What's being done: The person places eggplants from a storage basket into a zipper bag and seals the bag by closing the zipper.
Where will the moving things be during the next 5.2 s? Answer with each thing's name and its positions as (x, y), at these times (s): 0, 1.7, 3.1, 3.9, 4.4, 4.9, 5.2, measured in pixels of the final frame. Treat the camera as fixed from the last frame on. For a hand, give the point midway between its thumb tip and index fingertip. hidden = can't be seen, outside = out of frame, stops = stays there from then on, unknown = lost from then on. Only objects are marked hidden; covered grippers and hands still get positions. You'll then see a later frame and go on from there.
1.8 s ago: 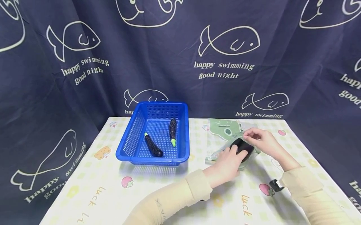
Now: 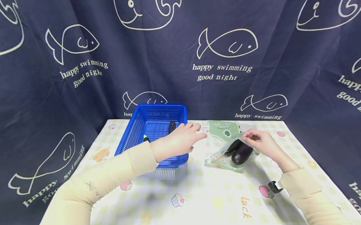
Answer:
slender eggplant with green stem: (147, 139) (147, 139) hidden hidden (158, 138) (165, 135) (170, 134)
left hand: (202, 143) (157, 148) unknown

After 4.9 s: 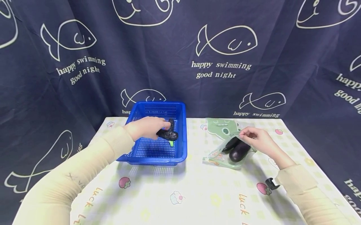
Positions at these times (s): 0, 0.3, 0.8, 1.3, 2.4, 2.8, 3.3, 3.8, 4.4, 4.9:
slender eggplant with green stem: (166, 134) (173, 134) (185, 133) (194, 132) (218, 139) (223, 144) (226, 149) (227, 153) (226, 155) (232, 156)
clear green zipper bag: (225, 141) (225, 140) (225, 141) (225, 140) (226, 144) (225, 133) (225, 137) stops
left hand: (166, 136) (173, 136) (183, 135) (193, 134) (217, 143) (222, 149) (224, 155) (224, 158) (226, 161) (230, 163)

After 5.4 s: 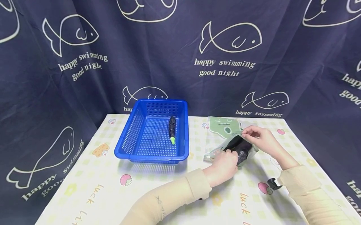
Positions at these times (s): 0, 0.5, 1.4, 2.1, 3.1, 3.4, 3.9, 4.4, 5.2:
slender eggplant with green stem: (240, 157) (243, 155) (243, 153) (238, 158) (241, 157) (241, 156) (243, 154) (245, 151) (246, 148)

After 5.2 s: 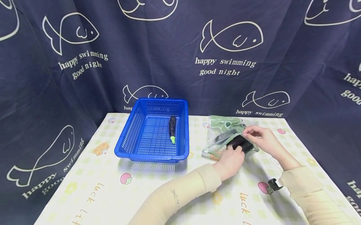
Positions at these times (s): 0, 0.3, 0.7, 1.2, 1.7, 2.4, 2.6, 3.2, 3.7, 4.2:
left hand: (244, 159) (243, 157) (243, 157) (242, 157) (238, 154) (221, 139) (214, 134) (199, 124) (190, 119) (183, 119)

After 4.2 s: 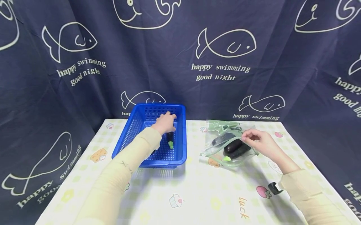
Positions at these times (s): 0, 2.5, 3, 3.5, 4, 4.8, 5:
slender eggplant with green stem: (170, 136) hidden hidden (167, 131) (168, 129) (175, 129) (179, 130)

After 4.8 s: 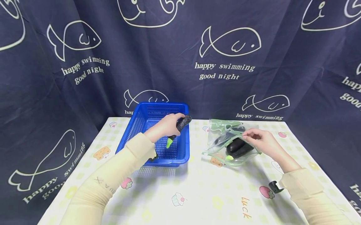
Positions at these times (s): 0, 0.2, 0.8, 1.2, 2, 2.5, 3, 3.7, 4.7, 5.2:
slender eggplant with green stem: (179, 128) (183, 129) (196, 133) (204, 139) (223, 152) (229, 159) (234, 162) (241, 159) (243, 155) (245, 152)
left hand: (186, 125) (190, 126) (202, 133) (211, 139) (229, 155) (234, 159) (239, 163) (242, 163) (247, 161) (248, 158)

